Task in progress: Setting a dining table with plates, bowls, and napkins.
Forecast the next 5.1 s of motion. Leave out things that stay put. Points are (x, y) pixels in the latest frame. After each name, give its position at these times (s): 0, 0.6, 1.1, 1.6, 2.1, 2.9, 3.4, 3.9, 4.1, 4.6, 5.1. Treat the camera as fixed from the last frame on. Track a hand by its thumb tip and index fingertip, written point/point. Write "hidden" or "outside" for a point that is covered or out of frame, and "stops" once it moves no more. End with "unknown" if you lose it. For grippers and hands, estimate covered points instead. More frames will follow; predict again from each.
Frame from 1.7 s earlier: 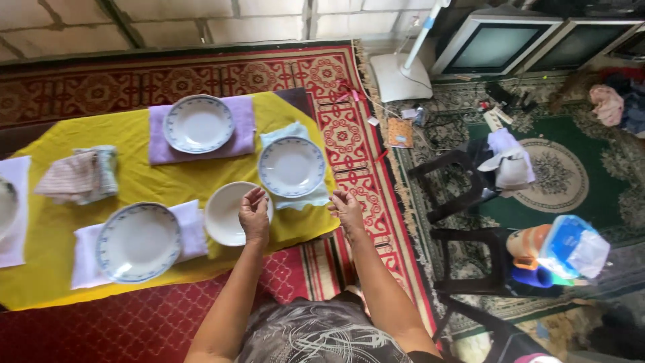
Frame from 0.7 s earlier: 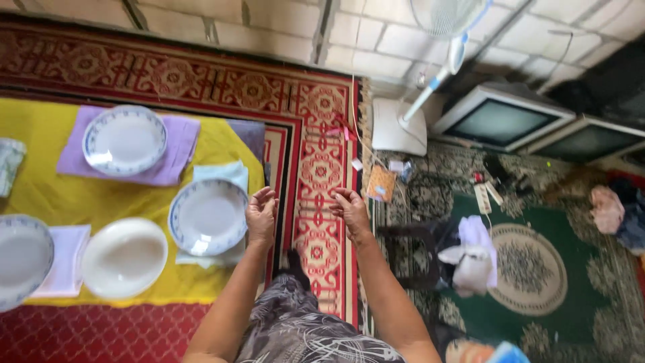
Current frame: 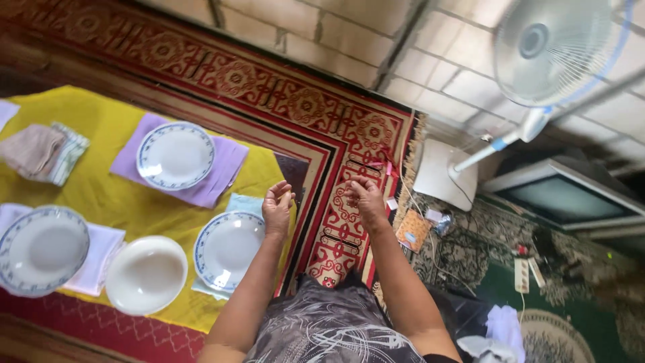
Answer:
blue-rimmed white plate: (175, 156) (175, 156) (175, 156) (175, 156) (175, 156) (175, 156) (175, 156) (175, 156) (175, 156) (64, 252) (73, 247)
purple cloth placemat: (180, 162) (180, 162) (180, 162) (180, 162) (180, 162) (180, 162) (180, 162) (180, 162) (180, 162) (77, 251) (83, 247)
left hand: (289, 193)/(285, 183) (238, 171)/(232, 163) (253, 137)/(244, 133) (234, 119)/(224, 118) (208, 137)/(196, 137) (176, 178)/(168, 188) (169, 200)/(170, 215) (152, 244)/(170, 264) (141, 255)/(168, 274) (144, 267)/(162, 275) (153, 261)/(173, 268)
right hand: (354, 181)/(353, 178) (293, 135)/(291, 134) (292, 89)/(289, 89) (259, 65)/(257, 66) (210, 60)/(208, 62) (124, 78)/(122, 83) (117, 144)/(117, 147) (81, 211)/(63, 207) (82, 230)/(64, 220) (94, 245)/(83, 245) (101, 241)/(105, 240)

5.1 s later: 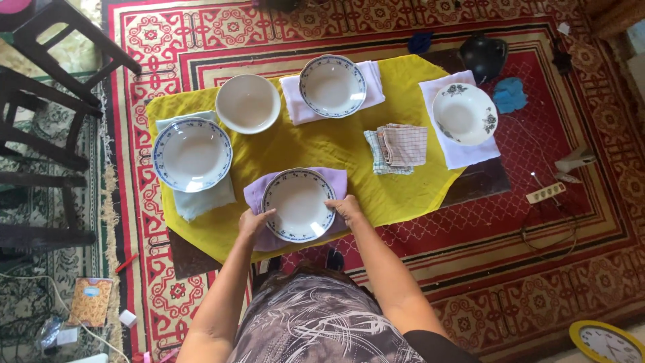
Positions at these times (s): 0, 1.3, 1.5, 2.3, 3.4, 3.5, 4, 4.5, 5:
blue-rimmed white plate: (298, 205) (324, 182) (323, 181) (313, 201) stops
purple cloth placemat: (296, 208) (323, 183) (323, 182) (313, 202) stops
pink checked napkin: (403, 144) (403, 144) (403, 144) (403, 144) (379, 153) (380, 151) (394, 123) (369, 127) (302, 84)
blue plaid napkin: (381, 157) (381, 157) (381, 157) (381, 157) (348, 164) (347, 163) (339, 141) (311, 140) (188, 127)
left hand: (274, 211)/(259, 213) (295, 187)/(288, 183) (288, 183)/(280, 183) (290, 178)/(283, 170) (333, 165)/(331, 165) (330, 163)/(330, 163) (304, 151)/(308, 146) (281, 151)/(284, 145) (204, 146)/(206, 138)
right hand: (324, 202)/(326, 202) (349, 182)/(352, 178) (351, 179)/(356, 175) (387, 181)/(390, 181) (366, 169)/(366, 166) (367, 167)/(366, 164) (377, 146)/(384, 131) (361, 146)/(369, 147) (248, 121)/(253, 120)

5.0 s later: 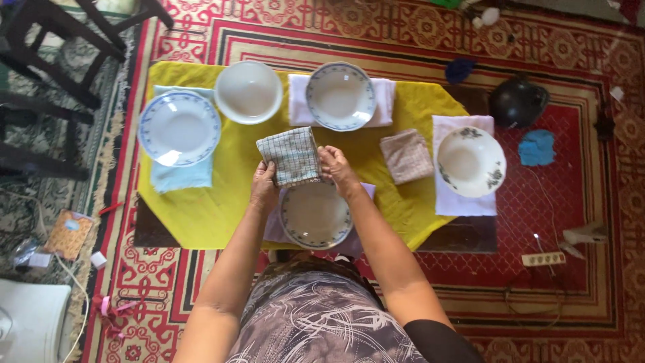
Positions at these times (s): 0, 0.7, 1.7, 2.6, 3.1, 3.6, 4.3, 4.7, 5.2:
blue-rimmed white plate: (315, 213) (315, 213) (315, 213) (309, 160) (305, 164) (305, 172) (330, 219) stops
purple cloth placemat: (317, 219) (317, 219) (317, 219) (311, 164) (307, 168) (306, 175) (307, 189) (295, 209) (323, 224)
blue plaid napkin: (289, 155) (218, 129) (233, 93) stops
left hand: (272, 161)/(276, 154) (246, 156)/(245, 148) (256, 160)/(238, 153) (283, 161)/(277, 159) (281, 172)/(274, 169) (282, 184)/(278, 180) (270, 192)/(265, 193) (257, 233)/(248, 225) (248, 264)/(242, 260)
right hand: (321, 148)/(323, 146) (278, 156)/(280, 144) (355, 158)/(362, 151) (339, 173)/(349, 173) (339, 172)/(348, 164) (339, 181)/(347, 168) (360, 194)/(367, 190) (347, 222)/(352, 213) (334, 232)/(337, 227)

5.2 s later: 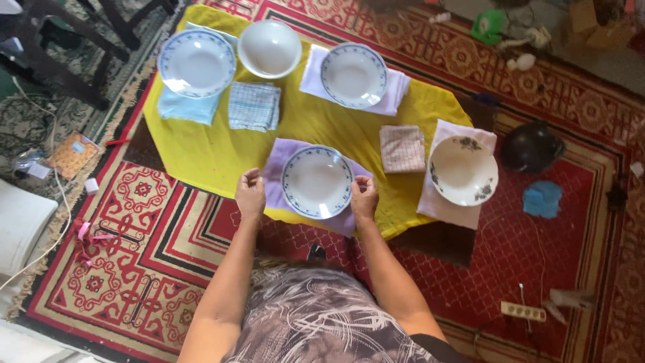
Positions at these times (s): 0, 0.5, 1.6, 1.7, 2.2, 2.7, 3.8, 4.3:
blue plaid napkin: (254, 106) (254, 106) (292, 173) (284, 211) (322, 189) (337, 135) (348, 160) (348, 160)
left hand: (261, 179)/(256, 172) (269, 196)/(267, 190) (276, 195)/(269, 192) (274, 235)/(266, 233) (309, 192)/(304, 182) (318, 130)/(320, 123) (338, 139)/(343, 122) (404, 182)/(408, 170)
right hand: (354, 183)/(358, 179) (349, 187)/(351, 185) (310, 178)/(314, 176) (302, 211)/(305, 208) (339, 192)/(346, 182) (354, 145)/(361, 139) (398, 159)/(404, 156) (450, 213)/(459, 214)

